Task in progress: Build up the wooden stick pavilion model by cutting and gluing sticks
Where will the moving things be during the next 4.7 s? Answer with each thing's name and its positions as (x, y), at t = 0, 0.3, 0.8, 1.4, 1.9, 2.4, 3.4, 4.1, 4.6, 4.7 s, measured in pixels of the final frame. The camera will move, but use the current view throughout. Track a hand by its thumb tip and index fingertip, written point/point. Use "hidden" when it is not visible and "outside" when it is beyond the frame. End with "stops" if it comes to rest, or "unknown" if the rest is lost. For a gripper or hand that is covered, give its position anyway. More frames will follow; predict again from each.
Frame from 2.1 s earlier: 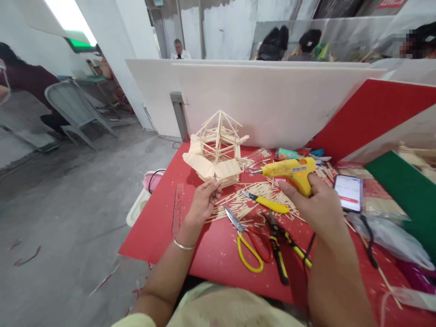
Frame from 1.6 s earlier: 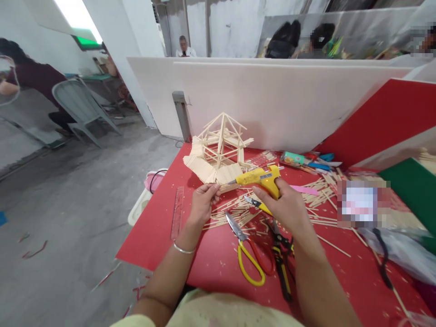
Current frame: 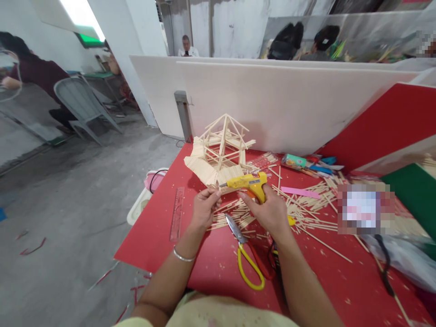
yellow hot glue gun: (250, 183) (254, 183) (257, 187) (278, 199) (257, 198) (270, 198) (273, 198) (276, 190) (246, 187) (247, 187)
short wooden stick piece: (218, 185) (218, 185) (234, 204) (233, 211) (229, 209) (225, 207) hidden hidden hidden hidden
left hand: (222, 191)/(219, 195) (223, 192)/(220, 195) (238, 208)/(236, 209) (235, 213)/(234, 217) (240, 217)/(238, 223) (225, 208)/(225, 212) (243, 223)/(235, 222) (240, 228)/(227, 236) (234, 204)/(233, 210) (235, 203)/(232, 209)
right hand: (242, 194)/(255, 195) (245, 194)/(258, 196) (242, 204)/(250, 200) (266, 216)/(273, 213) (246, 217)/(249, 207) (256, 212)/(259, 209) (253, 212)/(263, 209) (257, 202)/(267, 199) (239, 201)/(242, 195) (238, 201)/(241, 194)

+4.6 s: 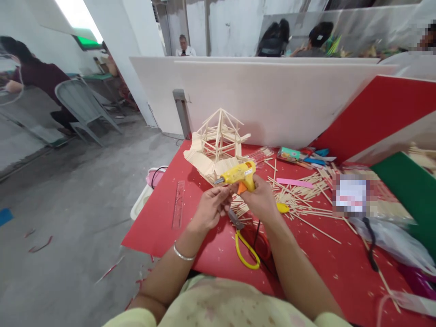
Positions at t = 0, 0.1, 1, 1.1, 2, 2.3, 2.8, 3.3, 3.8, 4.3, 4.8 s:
yellow hot glue gun: (240, 174) (241, 174) (241, 173) (237, 177) (249, 174) (248, 176) (254, 179) (262, 193) (273, 205) (257, 186) (243, 171)
short wooden stick piece: hidden hidden (227, 185) (225, 185) (216, 174) (216, 174) (220, 181) (224, 188) (229, 195) (216, 181) (216, 174)
left hand: (229, 189)/(229, 196) (230, 188)/(228, 195) (228, 186)/(226, 189) (225, 184)/(224, 188) (218, 174)/(215, 179) (217, 176)/(216, 179) (212, 192)/(211, 189) (220, 193)/(217, 194) (229, 199)/(228, 196) (217, 182)/(215, 186) (218, 176)/(216, 178)
right hand: (234, 186)/(237, 181) (233, 187)/(237, 182) (231, 189)/(231, 182) (230, 190)/(232, 185) (239, 187)/(244, 185) (239, 187)/(243, 186) (246, 192)/(249, 188) (261, 206)/(265, 206) (273, 218)/(276, 217) (258, 201)/(263, 201) (239, 180)/(249, 180)

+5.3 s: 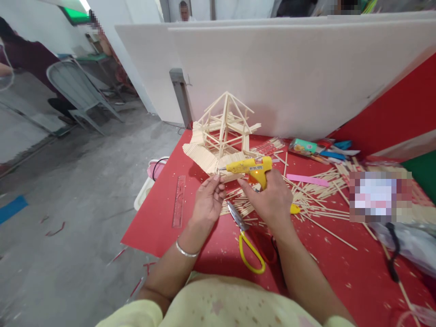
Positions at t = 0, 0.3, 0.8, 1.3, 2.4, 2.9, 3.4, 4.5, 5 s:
right hand: (242, 179)/(258, 176) (246, 176)/(258, 172) (244, 177)/(257, 172) (244, 177)/(256, 171) (250, 180)/(255, 174) (250, 179)/(257, 173) (252, 182)/(259, 177) (251, 181)/(258, 178) (248, 179)/(255, 174)

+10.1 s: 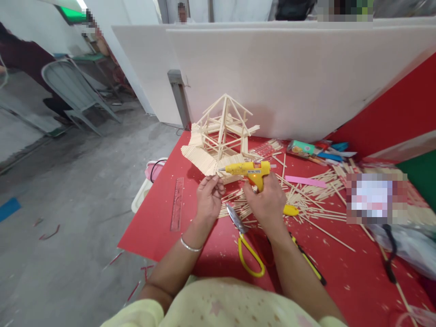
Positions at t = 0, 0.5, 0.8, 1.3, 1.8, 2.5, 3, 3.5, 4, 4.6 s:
yellow hot glue gun: (251, 170) (252, 171) (251, 171) (253, 172) (252, 173) (251, 172) (255, 172) (256, 172) (279, 191) (264, 199)
left hand: (220, 177)/(217, 180) (219, 177)/(217, 180) (219, 177)/(217, 179) (218, 187)/(215, 177) stops
right hand: (248, 182)/(256, 177) (249, 182)/(257, 179) (249, 183)/(256, 180) (249, 183)/(256, 181) (247, 184)/(254, 181) (247, 183)/(254, 180) (249, 182)/(256, 181) (249, 183)/(257, 182) (273, 206)/(280, 207) (264, 214)/(263, 211)

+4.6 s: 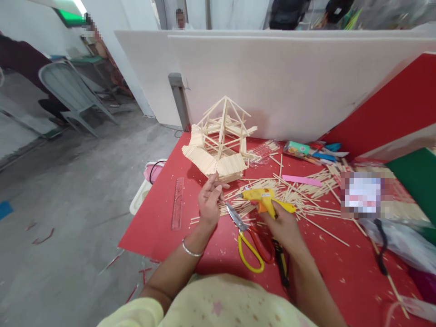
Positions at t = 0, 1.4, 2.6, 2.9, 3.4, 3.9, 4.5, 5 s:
yellow hot glue gun: (262, 197) (241, 220) stops
right hand: (263, 211)/(262, 209) (228, 176)/(224, 173) (226, 179)/(219, 172) stops

